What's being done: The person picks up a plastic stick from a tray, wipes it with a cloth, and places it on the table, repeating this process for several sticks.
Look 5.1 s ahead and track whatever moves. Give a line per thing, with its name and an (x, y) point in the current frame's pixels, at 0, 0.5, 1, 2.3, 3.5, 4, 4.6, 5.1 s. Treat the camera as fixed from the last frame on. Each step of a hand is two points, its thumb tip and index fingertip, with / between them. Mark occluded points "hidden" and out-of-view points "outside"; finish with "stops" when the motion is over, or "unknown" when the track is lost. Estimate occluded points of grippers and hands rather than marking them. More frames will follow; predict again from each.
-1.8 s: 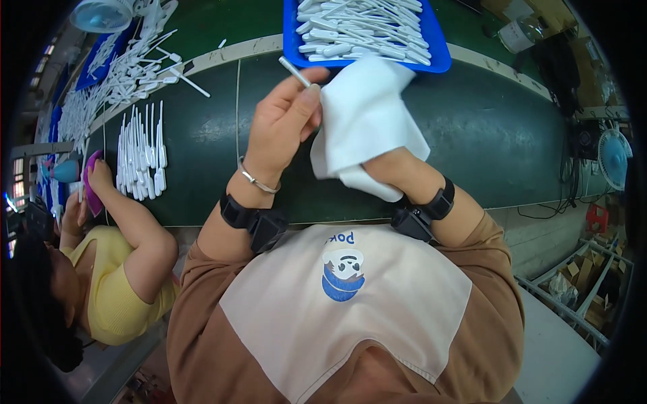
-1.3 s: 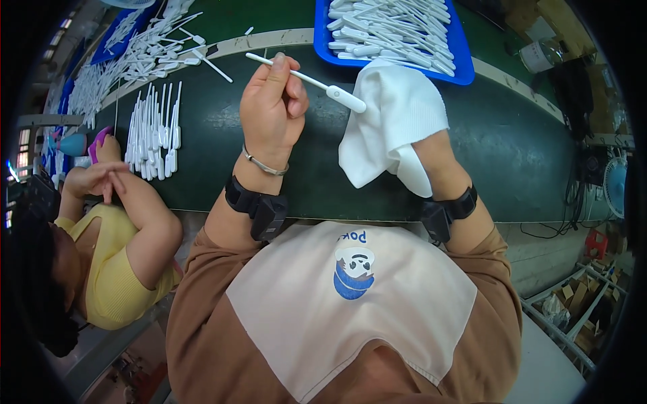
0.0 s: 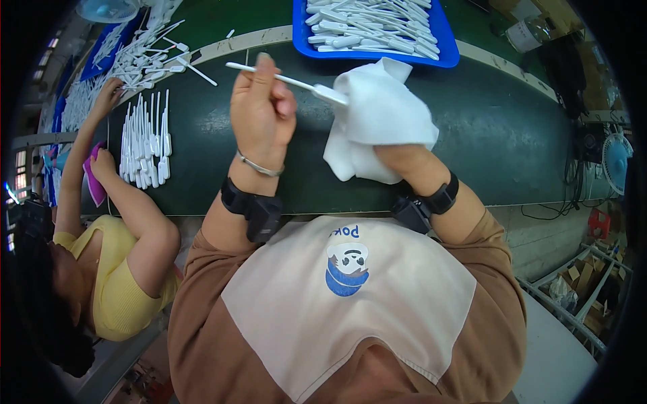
white cloth: (380, 117) (386, 118) (401, 96) (378, 117) (413, 97) (399, 89) (393, 103) (411, 91)
white plastic stick: (289, 81) (321, 83) (389, 85) hidden hidden hidden hidden hidden
white plastic stick: (197, 72) (197, 72) (197, 72) (198, 71) (277, 29) (339, 62) (362, 71) (384, 107)
left hand: (268, 60)/(277, 75) (280, 58)/(282, 61) (354, 109)/(356, 101) (182, 62)/(188, 53) (284, 64)/(302, 60) (343, 98)/(353, 103) (356, 110)/(360, 109) (364, 129)/(367, 126)
right hand: (354, 108)/(347, 85) (366, 110)/(355, 88) (422, 61)/(409, 55) (392, 81)/(372, 73) (411, 82)/(406, 67) (410, 73)/(372, 63) (361, 114)/(353, 98) (429, 75)/(421, 59)

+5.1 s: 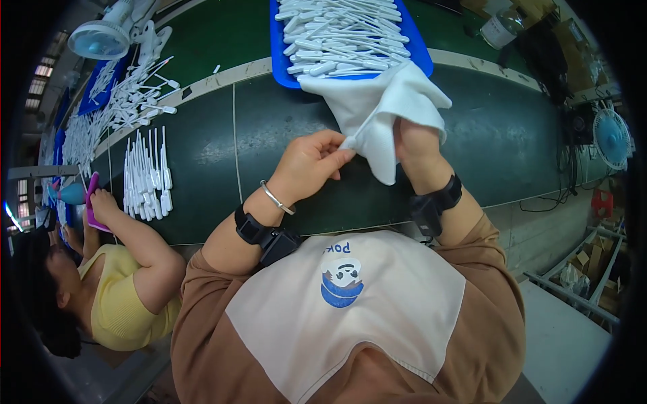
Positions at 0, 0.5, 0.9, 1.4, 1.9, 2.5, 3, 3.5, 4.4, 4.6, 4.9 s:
white cloth: (386, 109) (386, 114) (400, 106) (383, 116) (360, 135) (354, 140) (355, 140) (357, 139) (366, 145) (362, 143) (371, 132)
white plastic stick: (362, 128) (352, 136) (366, 105) (320, 122) (273, 109) (284, 113) (286, 112) (296, 118) (303, 128) (321, 133) (297, 116)
left hand: (346, 152)/(349, 148) (339, 133)/(358, 147) (346, 134)/(354, 139) (334, 132)/(334, 117) (237, 97)/(254, 98) (257, 100)/(272, 104) (255, 101)/(271, 101) (270, 118)/(285, 110) (277, 128)/(291, 124) (302, 134)/(317, 130) (268, 122)/(282, 115)
right hand: (401, 91)/(393, 76) (396, 98)/(378, 87) (412, 81)/(407, 68) (349, 124)/(345, 102) (344, 134)/(330, 108) (345, 135)/(334, 112) (347, 124)/(337, 105) (360, 124)/(350, 107) (347, 146)/(335, 121) (345, 140)/(340, 116) (366, 118)/(362, 94)

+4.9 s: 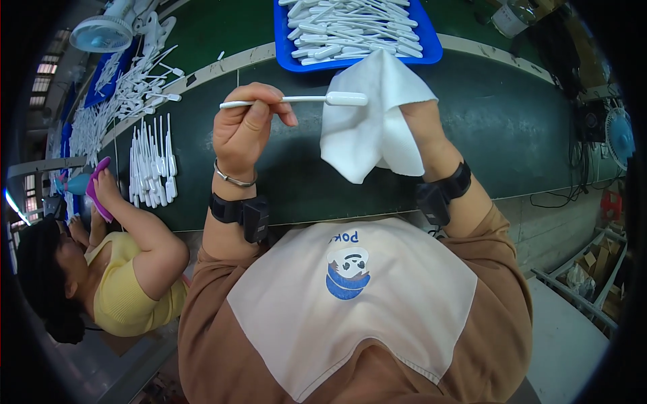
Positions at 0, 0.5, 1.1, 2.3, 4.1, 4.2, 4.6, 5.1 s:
white cloth: (376, 116) (368, 116) (371, 107) (369, 119) (367, 110) (368, 116) (399, 89) (390, 90)
white plastic stick: (297, 99) (321, 100) (344, 13) hidden hidden hidden hidden hidden
white plastic stick: (168, 67) (168, 67) (168, 67) (172, 62) (342, 76) (345, 81) (360, 94) (371, 106)
left hand: (267, 105)/(281, 98) (293, 105)/(299, 99) (340, 2)/(339, 5) (186, 61)/(184, 71) (344, 129)/(348, 124) (346, 131)/(350, 125) (350, 134)/(358, 137) (344, 123)/(360, 139)
right hand: (370, 101)/(366, 77) (359, 108)/(357, 79) (375, 80)/(369, 64) (381, 88)/(371, 75) (358, 112)/(352, 91) (356, 118)/(353, 95) (428, 66)/(410, 49) (415, 81)/(396, 60)

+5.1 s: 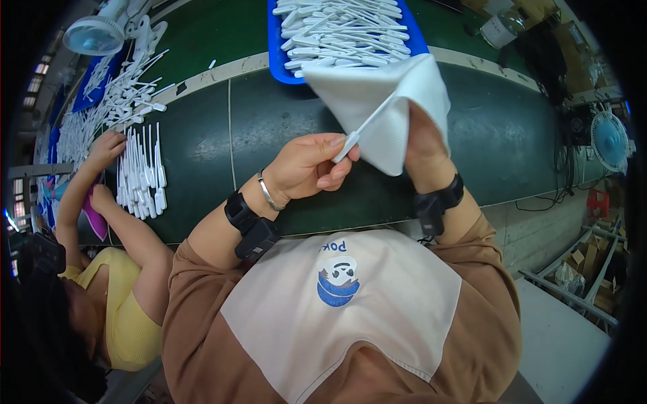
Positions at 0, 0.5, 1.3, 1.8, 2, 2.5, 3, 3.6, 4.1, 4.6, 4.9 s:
white cloth: (384, 103) (387, 102) (368, 125) (358, 131) (359, 132) (360, 131) (356, 143) (362, 125) (361, 131) (355, 134) (353, 135)
white plastic stick: (370, 121) (355, 96) (272, 103) (299, 123) (287, 113) (296, 115) (316, 133) (317, 65) (356, 36) hidden hidden
left hand: (339, 135)/(354, 151) (337, 126)/(352, 130) (250, 89)/(271, 91) (298, 109)/(311, 116) (259, 97)/(277, 101) (273, 105)/(293, 106) (304, 133)/(311, 127) (282, 65)/(282, 66) (351, 39)/(345, 24) (165, 83)/(161, 83) (165, 100)/(162, 109)
right hand: (409, 95)/(390, 73) (398, 85)/(386, 70) (350, 127)/(343, 106) (330, 134)/(324, 104) (346, 132)/(337, 109) (352, 130)/(343, 101) (350, 127)/(338, 106) (369, 97)/(349, 91) (376, 104)/(358, 99) (369, 103)/(354, 100) (368, 104)/(353, 100)

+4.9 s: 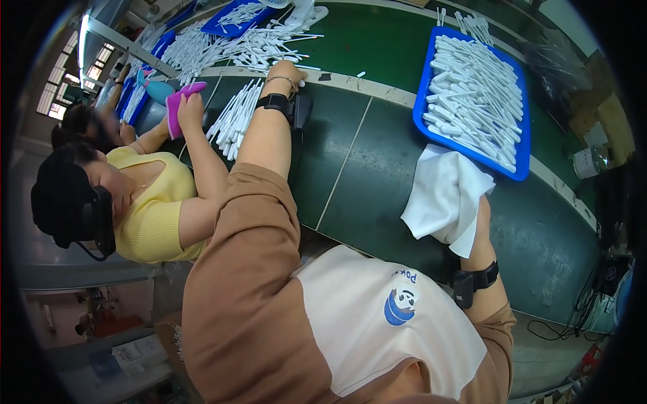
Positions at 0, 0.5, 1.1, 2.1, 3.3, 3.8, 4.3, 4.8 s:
white cloth: (445, 198) (448, 198) (486, 191) (481, 186) (478, 187) (461, 193) (444, 202) (449, 200)
white plastic stick: (301, 82) (370, 91) (445, 162) (456, 163) (465, 192) (463, 155) (416, 147) (424, 155)
left hand: (302, 76)/(294, 82) (370, 98)/(377, 100) (431, 161)/(446, 164) (440, 191)/(439, 193) (447, 187)/(448, 208) (448, 193)/(452, 183) (418, 137)/(425, 144) (433, 155)/(431, 163)
right hand: (469, 180)/(458, 171) (471, 178)/(458, 163) (495, 185)/(502, 167) (488, 187)/(479, 163) (496, 186)/(486, 173) (447, 186)/(451, 168) (418, 200)/(431, 164) (428, 191)/(428, 172)

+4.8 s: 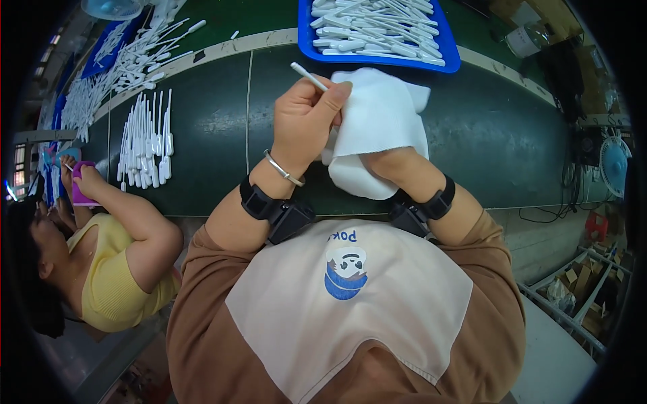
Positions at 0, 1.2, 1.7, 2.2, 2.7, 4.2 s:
white cloth: (376, 123) (374, 119) (371, 122) (374, 123) (371, 122) (410, 96)
white plastic stick: (321, 86) (355, 111) (367, 24) hidden hidden hidden
white plastic stick: (183, 35) (183, 35) (183, 35) (183, 35) (203, 8) (383, 79)
left hand: (333, 81)/(335, 92) (340, 107)/(336, 108) (367, 16)/(370, 23) outside (198, 15)/(199, 13) (363, 115)/(367, 111)
right hand: (347, 123)/(338, 103) (389, 85)/(374, 84) (381, 88)/(364, 84) (392, 90)/(375, 86) (390, 92)/(371, 86) (411, 89)/(393, 80)

